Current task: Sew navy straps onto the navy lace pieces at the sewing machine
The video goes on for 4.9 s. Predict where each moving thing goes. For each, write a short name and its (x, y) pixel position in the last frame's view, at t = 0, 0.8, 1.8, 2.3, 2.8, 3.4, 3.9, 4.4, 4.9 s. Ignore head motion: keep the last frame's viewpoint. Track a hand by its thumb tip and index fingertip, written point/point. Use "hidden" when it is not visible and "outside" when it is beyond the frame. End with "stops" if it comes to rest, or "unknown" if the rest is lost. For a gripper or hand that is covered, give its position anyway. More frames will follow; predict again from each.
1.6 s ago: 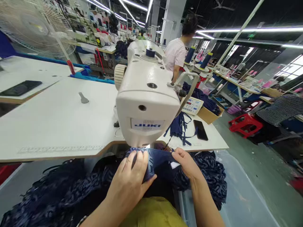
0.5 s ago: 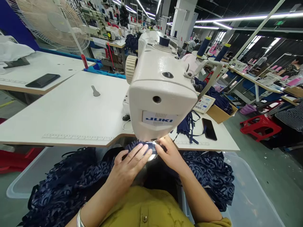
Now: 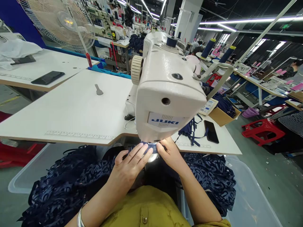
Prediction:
navy lace piece with strap: (150, 149) (149, 149) (151, 147) (163, 197) (177, 171) (166, 172) (146, 188) (150, 180) (152, 181)
left hand: (142, 162)/(153, 151) (142, 161)/(152, 150) (143, 163)/(155, 153) (155, 192)/(146, 193) (64, 173)/(58, 176) (73, 142)/(77, 142) (146, 166)/(147, 168) (144, 171)/(150, 164) (146, 170)/(151, 164)
right hand: (158, 143)/(156, 149) (158, 144)/(153, 146) (162, 145)/(159, 143) (182, 200)/(179, 204) (221, 142)/(222, 143) (183, 157)/(186, 153) (154, 168)/(149, 162) (156, 167)/(152, 162) (158, 167)/(151, 161)

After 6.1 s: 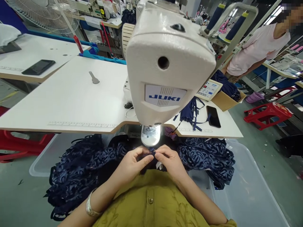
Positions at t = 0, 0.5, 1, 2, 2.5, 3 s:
navy lace piece with strap: (151, 160) (156, 161) (156, 161) (151, 139) (149, 135) (147, 133)
left hand: (153, 155)/(152, 156) (154, 161)/(155, 159) (155, 165)/(157, 157) (149, 151)/(157, 143) (155, 143)/(157, 134) (154, 144)/(158, 135)
right hand: (155, 154)/(153, 156) (158, 154)/(156, 153) (161, 158)/(161, 162) (159, 129)/(160, 130) unknown

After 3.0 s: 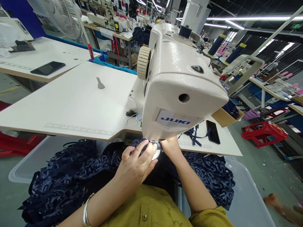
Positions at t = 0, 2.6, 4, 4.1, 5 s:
navy lace piece with strap: (148, 146) (183, 169) hidden hidden hidden
navy lace piece: hidden hidden (138, 168) (141, 172) (157, 162)
left hand: (155, 158)/(160, 149) (127, 165)/(123, 166) (130, 155)/(129, 153) (139, 169)/(138, 163) (151, 163)/(157, 155)
right hand: (159, 133)/(155, 136) (196, 167)/(194, 167) (162, 171)/(162, 158) (151, 181)/(149, 165) (163, 146)/(163, 145)

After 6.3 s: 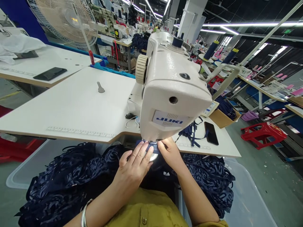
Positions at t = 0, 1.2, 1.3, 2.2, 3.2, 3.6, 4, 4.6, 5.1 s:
navy lace piece: (156, 159) (161, 157) (160, 164) (155, 168) (159, 161) (160, 162) (153, 165) (154, 156) (157, 158)
navy strap: hidden hidden hidden hidden hidden (184, 130) (168, 152) (171, 138) (169, 139)
left hand: (152, 160)/(154, 147) (150, 162)/(150, 152) (139, 159)/(142, 157) (144, 162)/(153, 151) (141, 160)/(154, 148) (143, 160)/(156, 150) (148, 174)/(152, 161) (146, 166)/(155, 156) (145, 167)/(157, 160)
right hand: (159, 141)/(158, 148) (170, 154)/(170, 154) (175, 155)/(173, 155) (160, 142)/(160, 141) (185, 126)/(186, 125) (187, 126)/(187, 128) (172, 141)/(163, 145) (163, 142)/(162, 138) (160, 145)/(159, 141)

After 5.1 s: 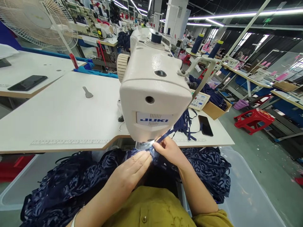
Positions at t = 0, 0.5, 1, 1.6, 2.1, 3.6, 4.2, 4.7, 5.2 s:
navy lace piece: (152, 158) (151, 155) (147, 152) (147, 151) (148, 151) (148, 151) (149, 151) (140, 166) (129, 163)
left hand: (141, 169)/(153, 159) (143, 165)/(154, 157) (148, 164)/(155, 152) (152, 158)/(153, 148) (152, 157)/(153, 148) (152, 158)/(153, 147) (152, 157)/(151, 147) (129, 165)/(130, 173) (86, 161)/(88, 165)
right hand: (154, 145)/(154, 141) (153, 144)/(153, 140) (151, 138)/(150, 138) (149, 136)/(145, 133) (149, 134)/(144, 128) (151, 134)/(147, 136) (150, 133)/(145, 126) (147, 132)/(146, 122) (168, 127)/(163, 128)

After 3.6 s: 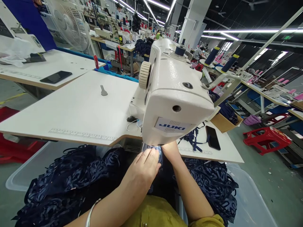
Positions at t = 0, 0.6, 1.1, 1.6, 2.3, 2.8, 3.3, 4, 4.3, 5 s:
navy lace piece: (154, 155) (155, 155) (145, 169) (134, 164) (148, 184) (147, 188) (149, 187) (153, 188) (151, 185) (151, 191)
navy strap: hidden hidden hidden hidden (158, 166) (151, 170) (154, 172) (165, 168) (163, 163) (167, 172)
left hand: (158, 163)/(160, 152) (158, 162)/(158, 152) (134, 166)/(133, 175) (96, 155)/(96, 159) (152, 172)/(156, 168) (148, 168)/(148, 166) (148, 175)/(155, 174) (152, 178)/(150, 180) (153, 174)/(149, 174) (151, 182)/(138, 192)
right hand: (158, 139)/(154, 139) (158, 137)/(154, 129) (155, 136)/(155, 125) (176, 134)/(171, 134) (160, 171)/(156, 160) (156, 175)/(153, 177) (156, 173)/(154, 174) (160, 170)/(161, 166) (163, 176)/(156, 177) (157, 173)/(155, 174)

